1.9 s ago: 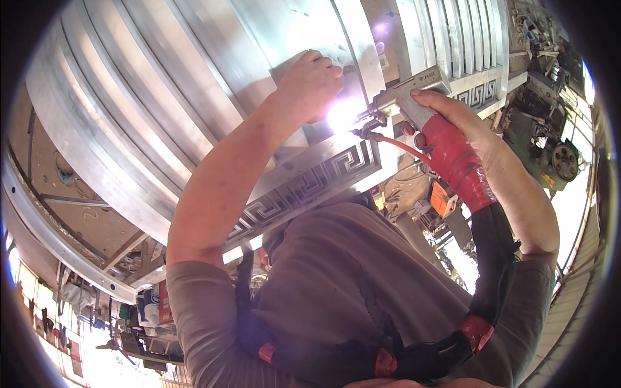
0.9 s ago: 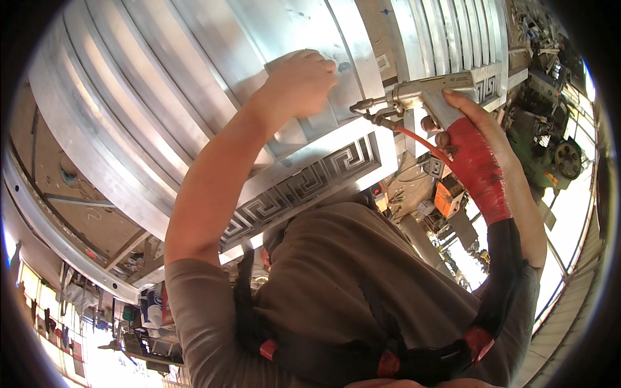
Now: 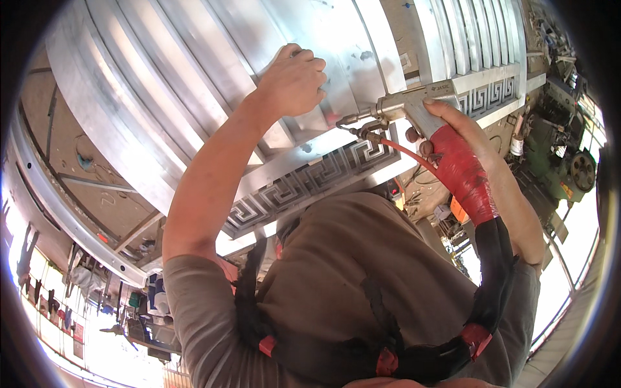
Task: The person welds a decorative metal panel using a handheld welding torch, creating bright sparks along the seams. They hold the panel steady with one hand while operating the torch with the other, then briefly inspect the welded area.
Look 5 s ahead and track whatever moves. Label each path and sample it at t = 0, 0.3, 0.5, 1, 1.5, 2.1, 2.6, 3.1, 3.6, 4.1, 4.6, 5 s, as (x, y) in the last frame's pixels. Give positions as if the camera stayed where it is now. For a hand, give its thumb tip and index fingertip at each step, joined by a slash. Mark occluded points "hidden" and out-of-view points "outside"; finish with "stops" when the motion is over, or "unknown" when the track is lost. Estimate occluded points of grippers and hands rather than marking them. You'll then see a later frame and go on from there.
welding torch with red-taped handle and black hose: (432, 126) (424, 119) (421, 115) (413, 108) (407, 106) (401, 104) (400, 105) (402, 109) (439, 111) (406, 136) (377, 128) (368, 122)
left hand: (320, 91)/(308, 90) (319, 88)/(309, 90) (320, 89)/(312, 90) (320, 90)/(316, 89) (320, 89)/(317, 89) (322, 89)/(318, 89) (322, 89)/(319, 89) (321, 87)/(319, 88) (320, 88)/(318, 89) (281, 114)/(273, 110) (287, 107)/(282, 107) (287, 107)/(284, 109)
right hand: (428, 102)/(412, 113) (419, 94)/(405, 107) (410, 91)/(401, 105) (400, 83)/(395, 100) (392, 84)/(390, 97) (384, 80)/(384, 96) (381, 83)/(381, 99) (382, 87)/(380, 102) (429, 83)/(418, 98) (395, 110)/(383, 124) (360, 104)/(359, 122) (349, 99)/(353, 117)

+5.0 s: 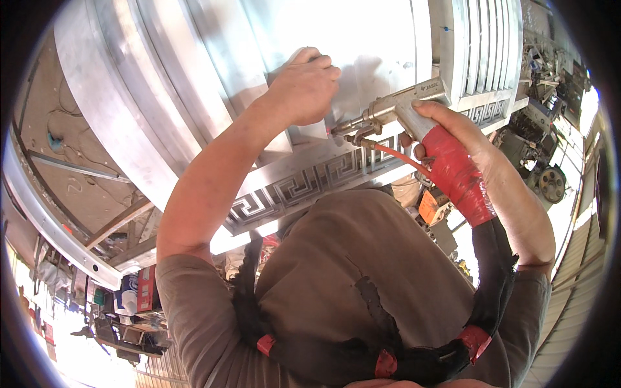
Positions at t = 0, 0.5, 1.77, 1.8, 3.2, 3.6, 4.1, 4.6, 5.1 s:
welding torch with red-taped handle and black hose: (425, 127) (423, 126) (420, 129) (420, 130) (483, 176) (486, 168) (498, 130) (472, 118) (406, 171)
left hand: (323, 96)/(317, 97) (323, 96)/(317, 98) (325, 93)/(323, 95) (325, 93)/(323, 96) (280, 105)/(272, 98) (274, 106)/(269, 99) (269, 116)/(265, 107) (274, 104)/(264, 100) (286, 96)/(278, 90)
right hand: (418, 104)/(406, 119) (414, 103)/(403, 117) (406, 105)/(395, 119) (406, 105)/(395, 120) (491, 160)/(470, 156) (498, 155)/(479, 149) (508, 124)/(487, 108) (481, 101)/(451, 100) (402, 145)/(385, 156)

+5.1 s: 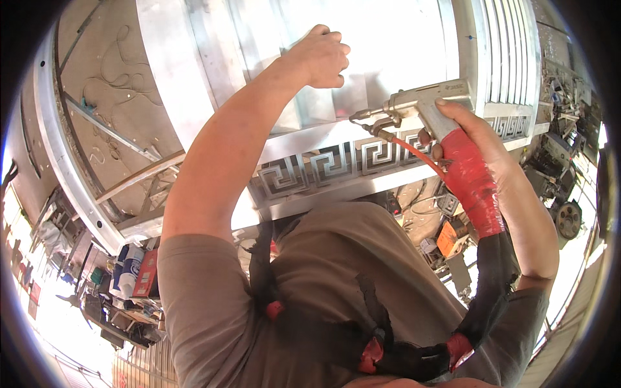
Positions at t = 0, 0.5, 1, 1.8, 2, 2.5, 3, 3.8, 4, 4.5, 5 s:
welding torch with red-taped handle and black hose: (445, 128) (452, 109) (428, 103) (421, 101) (421, 101) (419, 102) (420, 104) (433, 109) (446, 117) (427, 125) (396, 110)
left hand: (335, 75)/(327, 71) (338, 81)/(331, 78) (340, 82)/(334, 79) (340, 80)/(333, 79) (340, 79)/(335, 78) (341, 79)/(336, 78) (336, 72)/(337, 77) (342, 75)/(335, 77) (338, 73)/(337, 74) (303, 93)/(295, 90) (310, 89)/(302, 91)
right hand: (441, 101)/(426, 116) (440, 80)/(428, 102) (419, 78)/(408, 99) (411, 76)/(404, 98) (407, 76)/(401, 96) (408, 76)/(399, 94) (407, 78)/(399, 96) (420, 82)/(409, 100) (437, 87)/(424, 107) (420, 97)/(407, 116) (381, 83)/(376, 109)

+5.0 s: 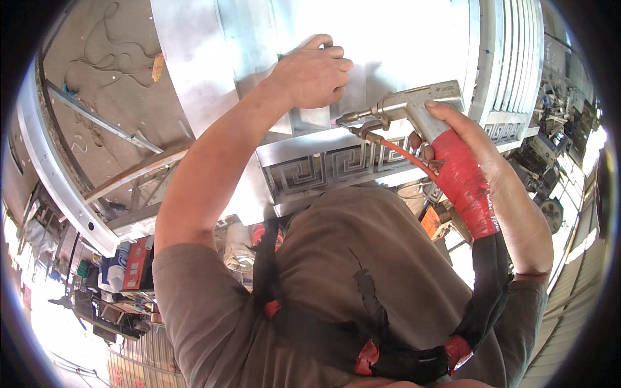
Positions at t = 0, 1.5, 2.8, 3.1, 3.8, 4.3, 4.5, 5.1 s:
welding torch with red-taped handle and black hose: (438, 129) (426, 123) (432, 133) (444, 146) (513, 156) (509, 123) (502, 117) (496, 77)
left hand: (339, 86)/(329, 85) (337, 86)/(332, 88) (339, 83)/(333, 85) (341, 81)/(330, 83) (248, 152)/(245, 150) (265, 138)/(283, 106) (269, 143)/(285, 111) (205, 125)/(196, 116)
right hand: (431, 103)/(416, 122) (415, 98)/(407, 114) (421, 106)/(409, 124) (437, 117)/(419, 129) (525, 148)/(498, 124) (519, 112)/(494, 88) (512, 107)/(486, 86) (503, 69)/(474, 53)

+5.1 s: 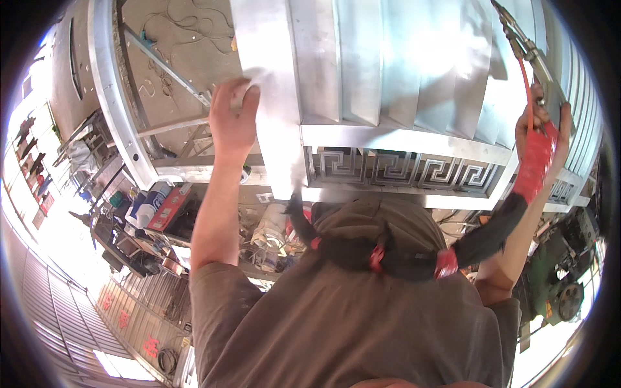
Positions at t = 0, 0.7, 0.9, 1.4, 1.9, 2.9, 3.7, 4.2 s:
welding torch with red-taped handle and black hose: (553, 114) (517, 105) (515, 113) (509, 109) (498, 100) hidden hidden hidden
left hand: (261, 93)/(255, 83) (379, 207)/(367, 191) (380, 205)/(366, 189) (380, 200)/(366, 188) (364, 216)/(354, 210) (328, 246)/(337, 242) (334, 250)/(341, 242) (335, 255)/(345, 247)
right hand: (561, 107)/(535, 84) (524, 68)/(501, 58) (516, 71)/(494, 62) (489, 68)/(481, 70) (500, 64)/(506, 52) (274, 246)/(269, 235) (268, 242)/(269, 240) (269, 237)/(269, 234)

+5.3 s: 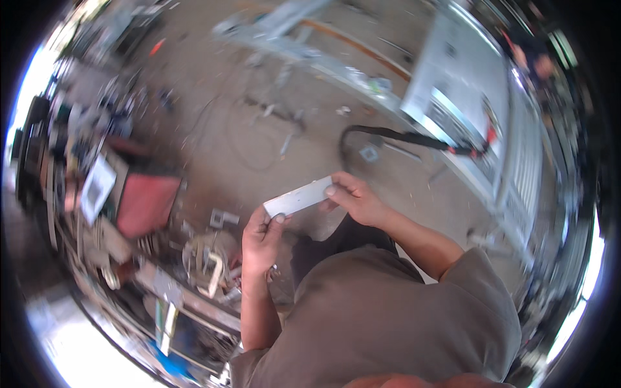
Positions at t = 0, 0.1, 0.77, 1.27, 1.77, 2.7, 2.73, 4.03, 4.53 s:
small flat metal strip: (299, 198) (345, 182) (470, 147) (454, 111) stops
left hand: (282, 216)/(284, 204) (325, 199)/(324, 190) (462, 136)/(453, 134) (441, 88)/(449, 91) (434, 92)/(442, 92) (448, 92)/(447, 91) stops
right hand: (329, 189)/(320, 188) (374, 178)/(364, 175) (480, 156)/(481, 145) (460, 116)/(457, 123) (457, 111)/(455, 114) stops

